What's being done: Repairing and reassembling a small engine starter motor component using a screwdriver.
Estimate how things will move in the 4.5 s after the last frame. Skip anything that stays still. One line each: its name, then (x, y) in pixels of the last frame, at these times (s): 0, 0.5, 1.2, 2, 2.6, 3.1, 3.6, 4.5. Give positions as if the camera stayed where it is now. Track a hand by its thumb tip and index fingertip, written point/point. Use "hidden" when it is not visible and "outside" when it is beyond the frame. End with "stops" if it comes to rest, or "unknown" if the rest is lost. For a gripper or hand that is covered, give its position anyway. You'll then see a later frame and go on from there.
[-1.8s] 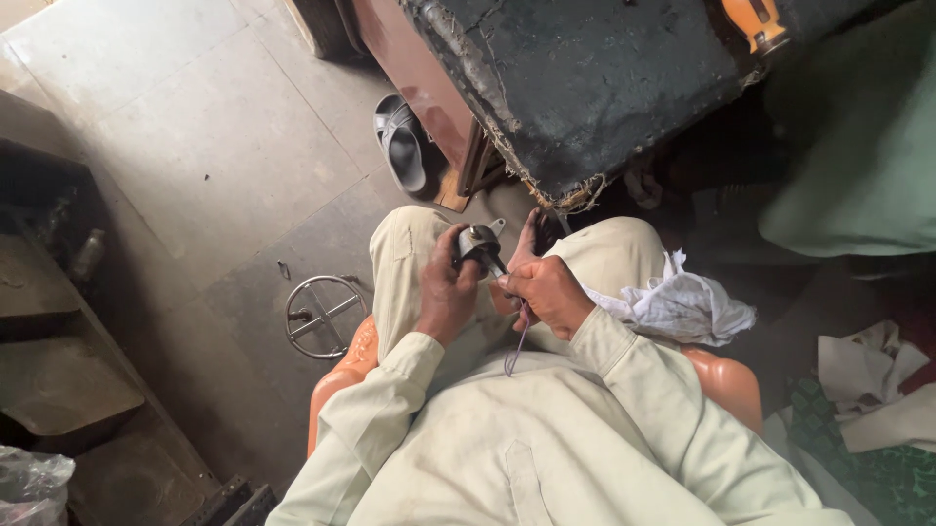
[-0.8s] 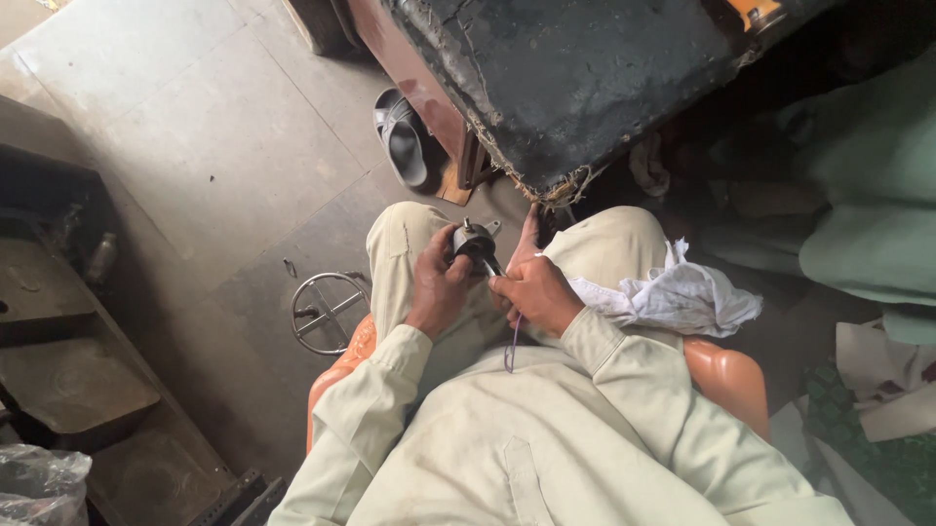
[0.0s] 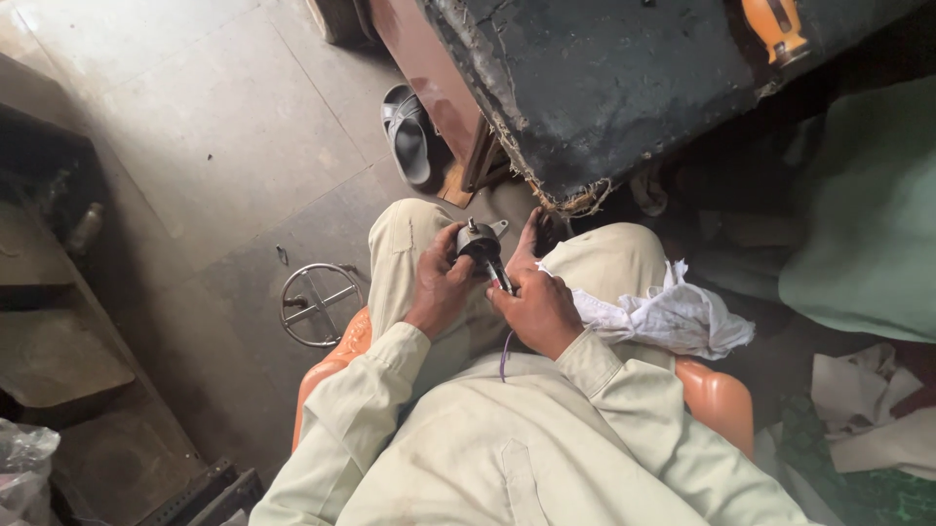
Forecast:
small metal bracket with purple wire: (500, 276) (508, 272) (533, 268) (500, 257) (496, 268) stops
left hand: (470, 260)/(468, 224) (472, 257)/(471, 221) (471, 247)/(480, 225) (473, 249)/(483, 226) (476, 264)/(484, 245) (480, 262)/(482, 248) (473, 266)/(481, 241) (476, 259)/(489, 248)
right hand: (491, 294)/(511, 293) (507, 295)/(513, 275) (551, 291)/(553, 249) (527, 267)/(535, 261) (516, 269)/(527, 265) (514, 270)/(525, 264) (517, 272)/(519, 261) (510, 273)/(511, 257)

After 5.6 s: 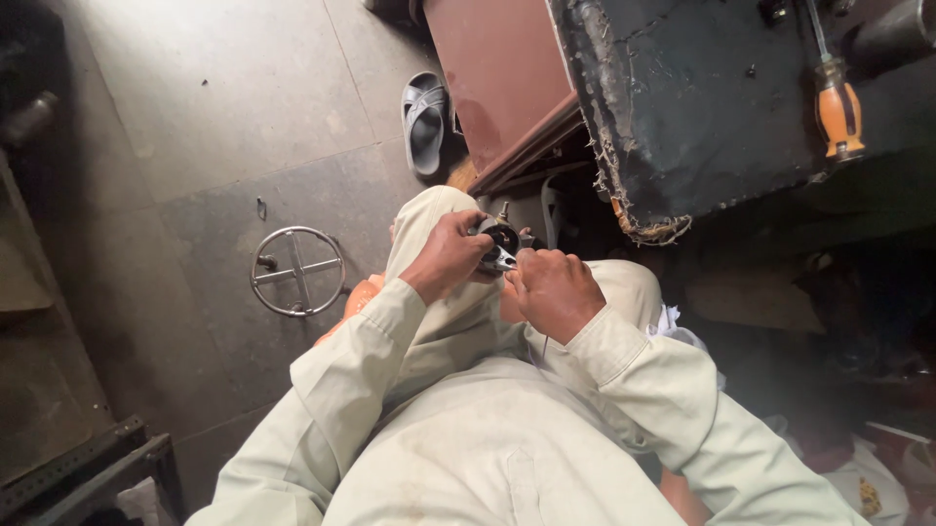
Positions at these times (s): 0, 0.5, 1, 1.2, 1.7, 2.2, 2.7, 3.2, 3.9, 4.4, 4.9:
round metal motor end cap: (496, 244) (497, 245) (497, 245) (497, 245) (500, 246) (502, 249) (504, 247) (505, 244) (515, 249) (522, 263) (522, 269)
small metal bracket with purple wire: (500, 260) (502, 261) (504, 258) (503, 257) (509, 258) (510, 263) (510, 259) (517, 260) (511, 268) (527, 274) (530, 283)
left hand: (491, 240)/(501, 232) (491, 242)/(502, 232) (492, 240)/(505, 229) (493, 240)/(506, 229) (488, 226)/(509, 221) (496, 232)/(513, 225) (499, 229)/(517, 224) (498, 227)/(516, 220) (492, 219)/(521, 231) (501, 235)/(520, 248) (511, 247)/(524, 258)
right hand: (511, 274)/(528, 277) (513, 276)/(527, 275) (510, 271)/(523, 274) (509, 271)/(523, 274) (511, 271)/(527, 276) (511, 271)/(526, 276) (513, 267)/(529, 275) (508, 270)/(524, 269) (560, 274)/(573, 245) (544, 277)/(546, 251) (550, 279)/(545, 248)

